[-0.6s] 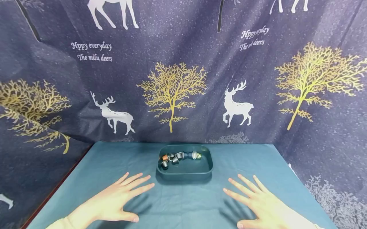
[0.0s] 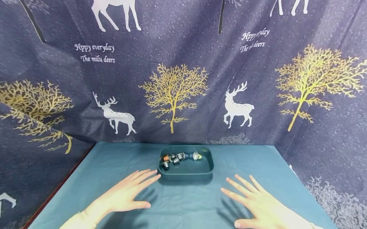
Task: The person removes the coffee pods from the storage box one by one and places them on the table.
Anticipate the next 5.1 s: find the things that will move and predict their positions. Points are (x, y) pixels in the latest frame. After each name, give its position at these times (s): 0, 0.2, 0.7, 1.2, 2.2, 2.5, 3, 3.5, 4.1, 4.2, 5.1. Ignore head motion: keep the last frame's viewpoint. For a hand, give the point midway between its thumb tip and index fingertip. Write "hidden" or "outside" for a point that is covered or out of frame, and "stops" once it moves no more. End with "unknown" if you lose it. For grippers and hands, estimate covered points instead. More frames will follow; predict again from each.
dark teal storage box: (186, 163) (186, 163) (186, 163) (186, 163) (186, 163) (186, 163) (186, 163) (184, 166) (184, 168) (183, 169) (183, 176)
dark coffee pod: (176, 161) (176, 161) (176, 161) (176, 161) (176, 161) (176, 161) (176, 161) (174, 164) (173, 166) (173, 167) (171, 173)
dark coffee pod: (173, 156) (173, 156) (173, 156) (173, 156) (173, 156) (173, 156) (173, 156) (171, 159) (170, 161) (170, 162) (168, 168)
dark blue coffee pod: (187, 156) (187, 156) (187, 156) (187, 156) (187, 156) (187, 156) (187, 156) (185, 159) (185, 160) (185, 161) (183, 167)
left hand: (155, 191) (157, 187) (161, 177) (164, 176) (167, 177) (168, 177) (168, 178) (166, 180) (164, 182) (164, 183) (161, 192)
right hand: (228, 208) (226, 207) (222, 201) (219, 199) (212, 196) (212, 196) (211, 195) (210, 190) (209, 188) (208, 187) (197, 176)

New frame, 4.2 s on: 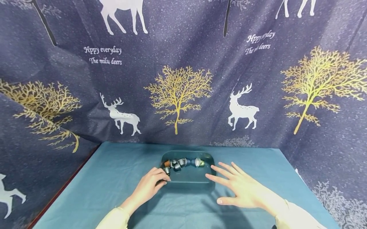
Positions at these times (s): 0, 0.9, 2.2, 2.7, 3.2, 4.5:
dark teal storage box: (187, 170) (187, 177) (190, 178) stops
left hand: (167, 183) (164, 192) (168, 195) stops
right hand: (212, 189) (201, 177) (179, 172) (176, 174) (176, 179) (178, 171)

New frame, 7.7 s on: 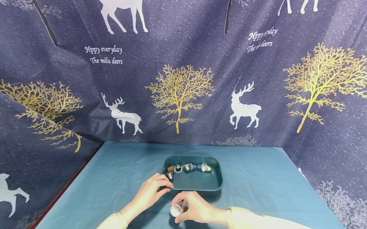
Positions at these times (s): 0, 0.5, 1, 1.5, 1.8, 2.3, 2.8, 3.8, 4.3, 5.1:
right hand: (172, 214) (171, 215) (170, 215) (169, 214) (169, 214) (169, 212) (173, 209) (185, 192) (188, 177) (178, 165)

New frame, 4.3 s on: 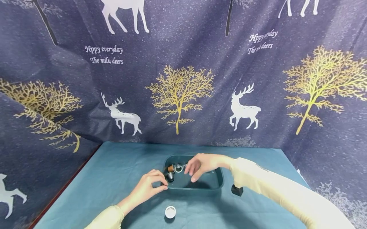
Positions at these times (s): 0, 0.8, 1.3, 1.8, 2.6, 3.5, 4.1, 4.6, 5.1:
dark coffee pod: (178, 168) (178, 168) (178, 168) (178, 171) (178, 161) (180, 160) (179, 166) (181, 177) (182, 192)
right hand: (188, 178) (177, 166) (176, 171) (176, 172) (177, 162) (178, 160) (177, 168) (179, 181) (178, 195)

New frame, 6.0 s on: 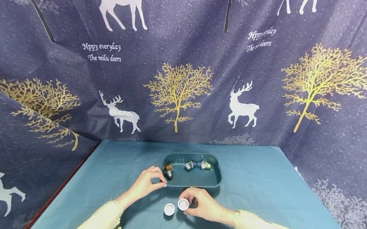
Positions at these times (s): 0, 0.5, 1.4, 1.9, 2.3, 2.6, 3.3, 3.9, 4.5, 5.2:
right hand: (181, 208) (181, 214) (182, 213) (181, 212) (181, 212) (182, 211) (187, 207) (190, 200) (192, 182) (191, 163)

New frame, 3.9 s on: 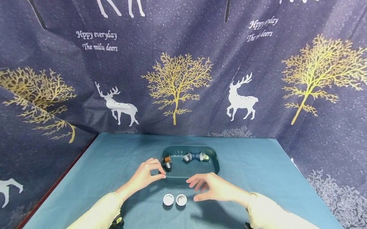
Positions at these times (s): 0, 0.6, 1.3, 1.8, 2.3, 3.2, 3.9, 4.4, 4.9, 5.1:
dark blue coffee pod: (193, 156) (193, 156) hidden hidden (190, 157) (189, 161) (185, 155) (186, 156) (186, 161) (187, 165)
right hand: (189, 191) (191, 174) (190, 156) (190, 153) (188, 158) (186, 162) (184, 157) (185, 158) (185, 163) (186, 167)

